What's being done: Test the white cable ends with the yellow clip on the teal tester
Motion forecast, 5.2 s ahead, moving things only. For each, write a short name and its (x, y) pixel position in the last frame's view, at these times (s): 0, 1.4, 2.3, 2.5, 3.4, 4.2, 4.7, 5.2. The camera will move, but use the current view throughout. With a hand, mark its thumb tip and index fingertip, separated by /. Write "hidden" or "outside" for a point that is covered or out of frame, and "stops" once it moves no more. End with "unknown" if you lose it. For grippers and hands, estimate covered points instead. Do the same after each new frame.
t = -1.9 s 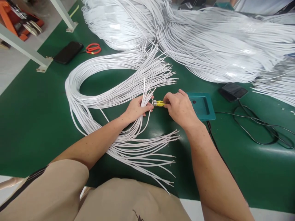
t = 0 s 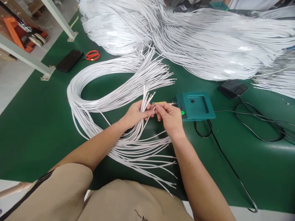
left hand: (156, 112)/(148, 109) (155, 111)/(155, 104) (153, 109)/(153, 102) (153, 110)/(153, 102) (150, 110)/(150, 105) (152, 114)/(152, 109) (154, 114)/(147, 108) (154, 116)/(148, 110)
right hand: (156, 105)/(154, 108) (159, 106)/(157, 107) (166, 102)/(164, 103) (175, 98)/(177, 90) (146, 121)/(147, 124) (156, 107)/(155, 109) (156, 107)/(155, 111) (152, 106)/(154, 109)

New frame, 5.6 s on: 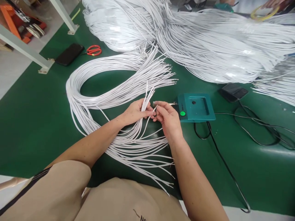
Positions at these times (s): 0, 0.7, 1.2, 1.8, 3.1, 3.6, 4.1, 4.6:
left hand: (155, 113)/(148, 108) (155, 114)/(149, 108) (155, 113)/(158, 104) (155, 109)/(154, 101) (153, 108)/(153, 100) (152, 110)/(153, 101) (150, 105)/(150, 98) (151, 106)/(152, 100)
right hand: (157, 105)/(155, 104) (160, 104)/(157, 108) (158, 107)/(156, 109) (168, 105)/(166, 106) (166, 105)/(164, 104) (168, 102)/(165, 102) (156, 111)/(153, 109) (148, 121)/(148, 127)

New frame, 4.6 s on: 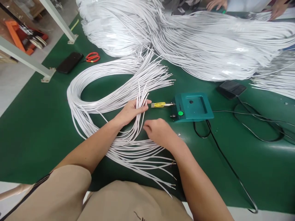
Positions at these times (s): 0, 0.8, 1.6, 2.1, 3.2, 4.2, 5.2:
bunch of white cables: (137, 124) (137, 130) (137, 131) (137, 130) (137, 126) (137, 127) (139, 127)
left hand: (149, 107)/(150, 102) (154, 115)/(147, 108) (153, 114)/(152, 104) (153, 114)/(154, 106) (152, 110)/(153, 103) (152, 110)/(151, 104) (155, 113)/(151, 109)
right hand: (146, 123)/(147, 128) (154, 107)/(153, 109) (155, 106)/(154, 110) (153, 109)/(154, 110) (163, 104)/(159, 101) (174, 99)/(176, 91) (155, 103)/(156, 105)

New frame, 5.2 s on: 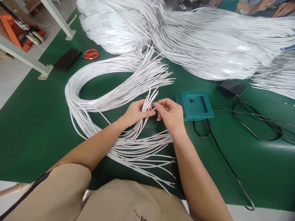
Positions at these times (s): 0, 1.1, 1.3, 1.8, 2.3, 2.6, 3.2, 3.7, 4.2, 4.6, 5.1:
left hand: (155, 112)/(151, 108) (154, 110)/(149, 109) (154, 110)/(148, 109) (154, 110)/(154, 98) (153, 109)/(152, 101) (152, 109)/(150, 100) (151, 110)/(150, 102) (150, 108)/(149, 104) (155, 115)/(151, 111) (155, 111)/(146, 110) (156, 111)/(146, 111)
right hand: (156, 102)/(157, 104) (157, 101)/(156, 108) (158, 99)/(155, 106) (156, 103)/(154, 104) (161, 103)/(158, 101) (164, 105)/(162, 105) (172, 99)/(173, 91) (143, 120)/(143, 123) (160, 100)/(161, 103) (154, 103)/(154, 106) (159, 98)/(156, 107)

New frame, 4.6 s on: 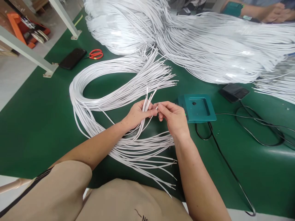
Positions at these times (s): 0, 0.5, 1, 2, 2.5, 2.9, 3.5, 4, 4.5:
left hand: (158, 112)/(149, 110) (159, 113)/(149, 112) (157, 111)/(154, 105) (154, 110)/(153, 103) (155, 111)/(154, 103) (153, 109)/(151, 100) (156, 112)/(156, 106) (159, 114)/(154, 112) (160, 112)/(151, 111)
right hand: (158, 104)/(157, 107) (163, 99)/(159, 108) (161, 103)/(159, 108) (168, 106)/(165, 106) (168, 104)/(168, 101) (172, 102)/(172, 94) (159, 108)/(158, 111) (158, 106)/(160, 111) (162, 105)/(161, 110)

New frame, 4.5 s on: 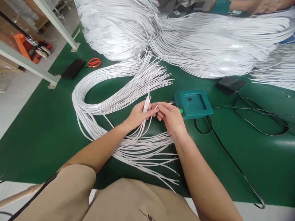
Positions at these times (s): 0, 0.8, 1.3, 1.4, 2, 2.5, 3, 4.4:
left hand: (157, 110)/(149, 111) (157, 110)/(153, 105) (155, 109)/(157, 100) (155, 110)/(158, 102) (154, 110)/(154, 102) (152, 109)/(151, 102) (152, 110)/(151, 103) (155, 112)/(147, 110)
right hand: (157, 104)/(157, 108) (159, 102)/(156, 106) (157, 104)/(156, 105) (157, 106)/(156, 107) (158, 106)/(156, 108) (165, 105)/(163, 105) (172, 98)/(173, 91) (151, 108)/(152, 109)

